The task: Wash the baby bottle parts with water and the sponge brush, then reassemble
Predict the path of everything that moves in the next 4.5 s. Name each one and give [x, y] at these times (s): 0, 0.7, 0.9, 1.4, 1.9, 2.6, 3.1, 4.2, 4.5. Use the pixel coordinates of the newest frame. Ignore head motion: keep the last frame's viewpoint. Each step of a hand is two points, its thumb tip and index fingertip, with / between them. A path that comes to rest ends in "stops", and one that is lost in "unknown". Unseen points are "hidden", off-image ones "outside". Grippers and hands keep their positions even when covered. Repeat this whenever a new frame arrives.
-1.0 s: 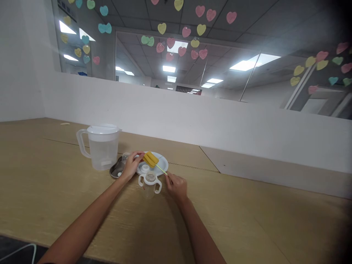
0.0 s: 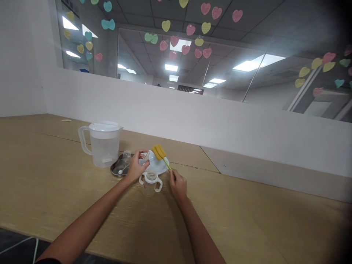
yellow sponge brush with green handle: [163, 158] [159, 163] [159, 163] [159, 163] [159, 163] [157, 165] [158, 166] [163, 158] [163, 158]
white screw collar ring: [146, 166] [146, 166] [146, 166] [146, 166] [145, 166] [141, 154] [144, 156] [131, 151] [126, 154]
clear silicone nipple: [144, 156] [125, 155] [125, 159] hidden hidden hidden hidden hidden hidden
left hand: [148, 160]/[146, 153] [127, 156]/[128, 151] [125, 162]/[128, 155] [145, 163]/[148, 164] [147, 164]/[148, 166] [139, 149]/[141, 148] [150, 156]/[149, 150] [135, 152]/[131, 145] [128, 153]/[124, 146]

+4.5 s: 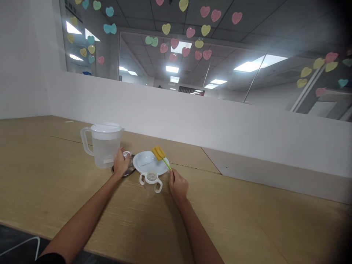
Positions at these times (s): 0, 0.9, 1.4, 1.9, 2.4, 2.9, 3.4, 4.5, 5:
yellow sponge brush with green handle: [163, 159] [164, 159] [168, 157] [153, 164] [156, 168] [154, 166] [155, 165] [175, 156] [172, 171]
clear baby bottle with white handles: [151, 184] [151, 184] [154, 172] [133, 155] [135, 156] [147, 162] [138, 157] [135, 153] [165, 182]
white screw collar ring: [127, 155] [123, 164] stops
left hand: [128, 153]/[125, 147] [150, 174]/[153, 167] [161, 176]/[157, 160] [142, 155]/[138, 145] [144, 159]/[149, 153] [153, 167]/[161, 162] [145, 160]/[152, 154] [144, 156]/[144, 145] [173, 188]/[173, 168]
right hand: [172, 171]/[170, 173] [173, 171]/[171, 172] [175, 170]/[173, 171] [168, 175]/[165, 174] [168, 175]/[166, 173] [165, 175]/[165, 174] [165, 174]/[165, 174] [182, 168]/[180, 171] [176, 177]/[176, 180]

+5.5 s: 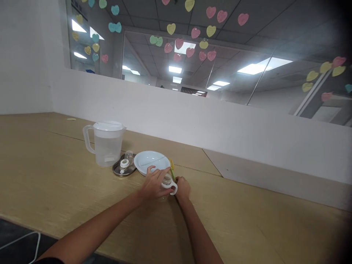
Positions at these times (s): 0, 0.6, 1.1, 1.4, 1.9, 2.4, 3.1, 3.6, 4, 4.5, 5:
clear silicone nipple: hidden hidden hidden hidden [138, 149] [146, 159] [148, 164] stops
thin wire straw brush: [153, 161] [153, 161] [153, 161] [153, 161] [153, 161] [155, 158] [160, 149] [155, 153] [155, 155] [154, 155] [151, 162]
left hand: [173, 187]/[171, 168] [131, 160]/[133, 162] [133, 164]/[133, 166] [130, 161]/[132, 163] [134, 153]/[136, 150] [147, 161]/[148, 158] [148, 166]/[149, 164] stops
right hand: [174, 181]/[175, 183] [176, 179]/[175, 181] [177, 179]/[175, 181] [177, 179]/[175, 181] [181, 174]/[179, 178] [162, 159]/[158, 157] [163, 147]/[164, 145] [157, 155]/[153, 155] [156, 156]/[151, 156] [156, 157]/[151, 156] [152, 163]/[146, 164]

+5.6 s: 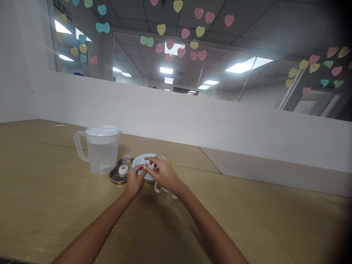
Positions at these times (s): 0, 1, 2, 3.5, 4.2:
thin wire straw brush: [148, 164] [149, 170] hidden [158, 165] [156, 169]
right hand: [147, 167]/[144, 161] [149, 167]/[151, 172] [151, 166]/[154, 173] [167, 162]/[168, 164] [164, 163]/[165, 165]

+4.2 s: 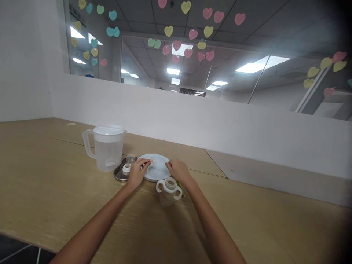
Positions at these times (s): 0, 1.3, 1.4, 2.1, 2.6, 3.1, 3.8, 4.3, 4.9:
white screw collar ring: [127, 169] [127, 169] [127, 169] [126, 167] [139, 150] [158, 169] [160, 169] [162, 170] [168, 170]
clear silicone nipple: [152, 162] [175, 158] [173, 158] [164, 174] hidden hidden [156, 167] [158, 168] [169, 167]
left hand: [150, 162]/[153, 162] [168, 190]/[165, 180] [167, 190]/[164, 179] [129, 166]/[129, 162] [138, 157]/[137, 154] [152, 166]/[152, 164] [152, 169]/[151, 166] [153, 172]/[155, 167] [166, 187]/[163, 165]
right hand: [167, 164]/[168, 166] [169, 158]/[167, 155] [167, 159]/[165, 156] [161, 182]/[158, 172] [158, 173]/[157, 156] [156, 173]/[150, 162] [155, 174]/[157, 164] [157, 176]/[158, 166] [166, 173]/[167, 167]

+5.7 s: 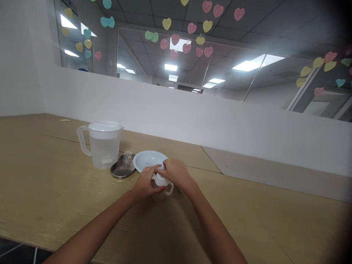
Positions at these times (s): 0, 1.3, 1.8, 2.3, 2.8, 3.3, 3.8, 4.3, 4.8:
clear dome bottle cap: [128, 157] [128, 157] [128, 158] [129, 159] [128, 158] [162, 162] [163, 169] [162, 171] [162, 173]
left hand: [165, 188]/[162, 167] [164, 186]/[160, 168] [129, 158]/[131, 158] [131, 163]/[131, 158] [127, 158]/[128, 155] [155, 169]/[155, 157] [163, 185]/[158, 161] [164, 185]/[160, 177] [164, 185]/[159, 177]
right hand: [158, 168]/[165, 171] [153, 170]/[160, 167] [154, 164]/[162, 167] [155, 165]/[162, 169] [159, 161]/[164, 162] [157, 169]/[154, 153] [162, 177]/[158, 164] [162, 180]/[157, 165] [162, 182]/[158, 154]

